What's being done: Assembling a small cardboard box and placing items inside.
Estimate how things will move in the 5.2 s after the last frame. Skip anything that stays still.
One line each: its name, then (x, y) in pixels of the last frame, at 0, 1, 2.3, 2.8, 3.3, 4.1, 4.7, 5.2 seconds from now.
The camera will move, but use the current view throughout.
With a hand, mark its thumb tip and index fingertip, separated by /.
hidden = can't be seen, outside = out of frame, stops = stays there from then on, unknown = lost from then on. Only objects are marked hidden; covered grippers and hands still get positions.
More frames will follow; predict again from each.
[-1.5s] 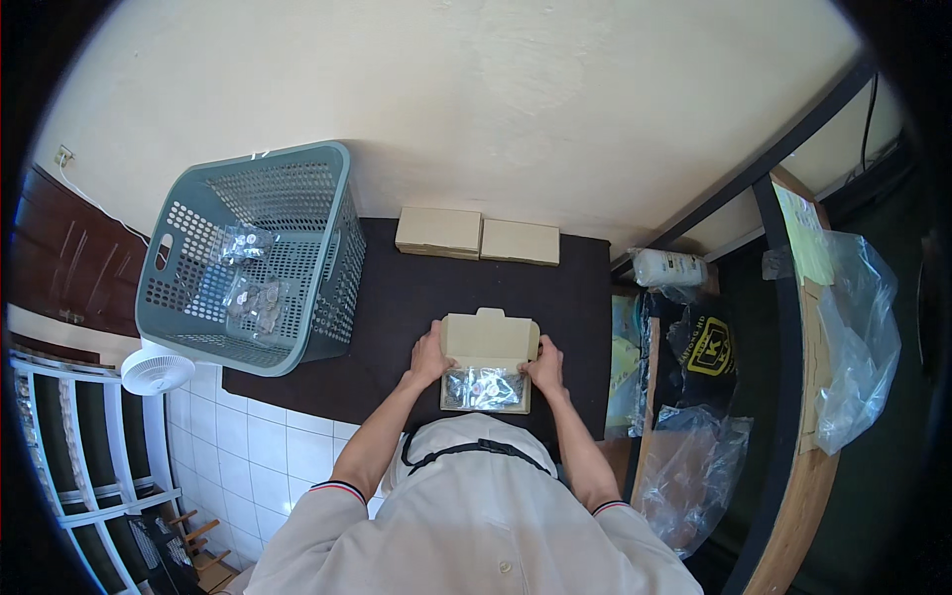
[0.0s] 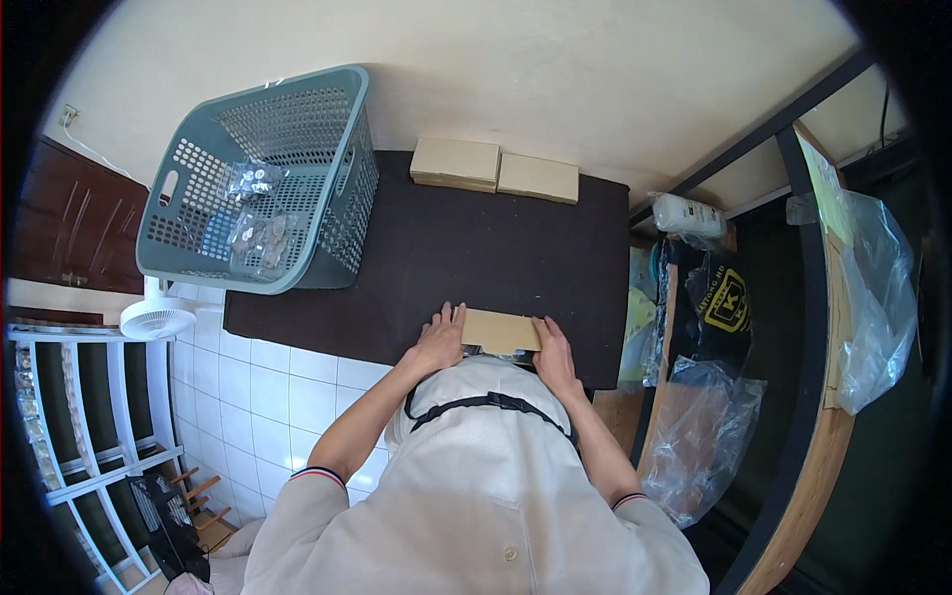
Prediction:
small brown cardboard box: (500, 336) (496, 317) (527, 292) (547, 301) (567, 303) (564, 307) (571, 311) (566, 322)
left hand: (455, 345)/(459, 303) (469, 326)/(487, 288) (510, 304)/(490, 230) (516, 321)/(498, 229) (524, 332)/(500, 222) (539, 320)/(497, 234) (549, 340)/(511, 242) (543, 350)/(513, 252)
right hand: (542, 352)/(535, 319) (492, 362)/(488, 321) (522, 313)/(544, 272) (534, 334)/(576, 279) (550, 365)/(614, 290) (526, 382)/(588, 302) (536, 366)/(598, 289) (534, 369)/(596, 294)

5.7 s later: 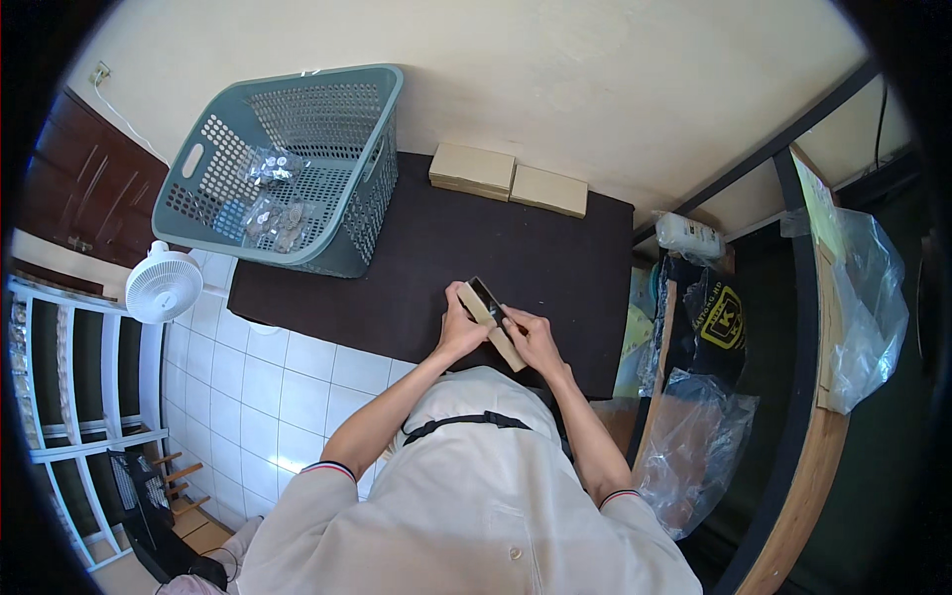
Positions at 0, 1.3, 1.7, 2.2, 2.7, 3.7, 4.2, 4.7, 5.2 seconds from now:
left hand: (492, 321)/(465, 284) (491, 335)/(460, 287) (492, 333)/(469, 282) (487, 336)/(471, 288) (488, 339)/(463, 295) (485, 342)/(477, 295) (486, 341)/(477, 295) (490, 342)/(476, 291) (492, 339)/(476, 310)
right hand: (505, 326)/(505, 304) (511, 329)/(507, 321) (495, 338)/(514, 310) (498, 341)/(511, 308) (490, 345)/(500, 311) (489, 347)/(498, 310) (490, 346)/(497, 312) stops

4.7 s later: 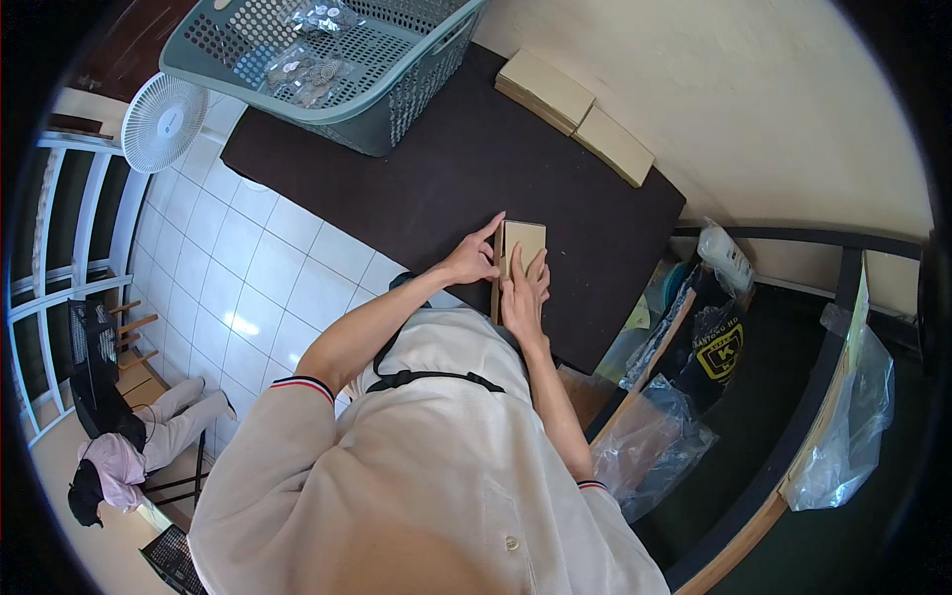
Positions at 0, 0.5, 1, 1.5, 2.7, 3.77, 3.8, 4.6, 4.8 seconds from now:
small brown cardboard box: (521, 269) (518, 272) (521, 269) (525, 270) (530, 265) (538, 297) (539, 295) (513, 334) (504, 352)
left hand: (497, 273)/(501, 215) (500, 270)/(492, 234) (503, 272)/(506, 263) (511, 271)/(513, 266) (525, 260)/(516, 275) (515, 305)/(530, 266) (510, 303)/(524, 263) (479, 342)/(492, 305) (469, 364)/(490, 328)
right hand: (501, 278)/(518, 247) (504, 278)/(516, 248) (508, 279)/(523, 252) (517, 279)/(534, 255) (510, 286)/(525, 263) (537, 326)/(557, 291) (539, 328)/(560, 293) (532, 362)/(556, 325) (518, 391)/(541, 358)

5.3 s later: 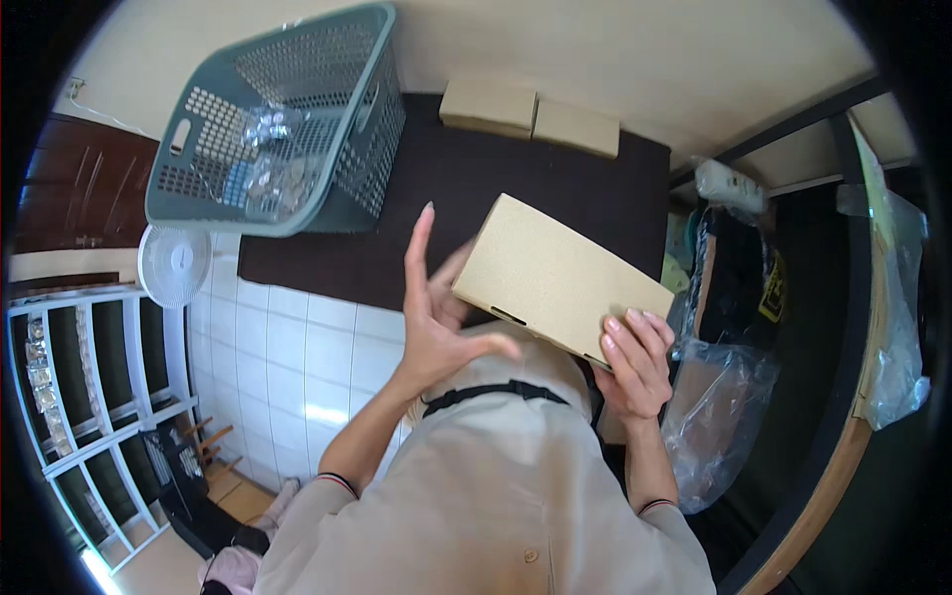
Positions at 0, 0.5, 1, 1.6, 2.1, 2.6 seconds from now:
small brown cardboard box: (561, 283) (572, 254) (587, 247) (590, 237) (559, 295) (574, 303)
left hand: (514, 344)/(464, 219) (533, 306)/(502, 209) (503, 216)/(491, 205) (513, 191)/(508, 186) (589, 236)/(597, 217) (605, 293)/(607, 261)
right hand: (593, 355)/(600, 340) (593, 333)/(602, 322) (570, 323)/(582, 311) (562, 313)/(573, 296) (587, 263)/(591, 222) (616, 283)/(627, 248)

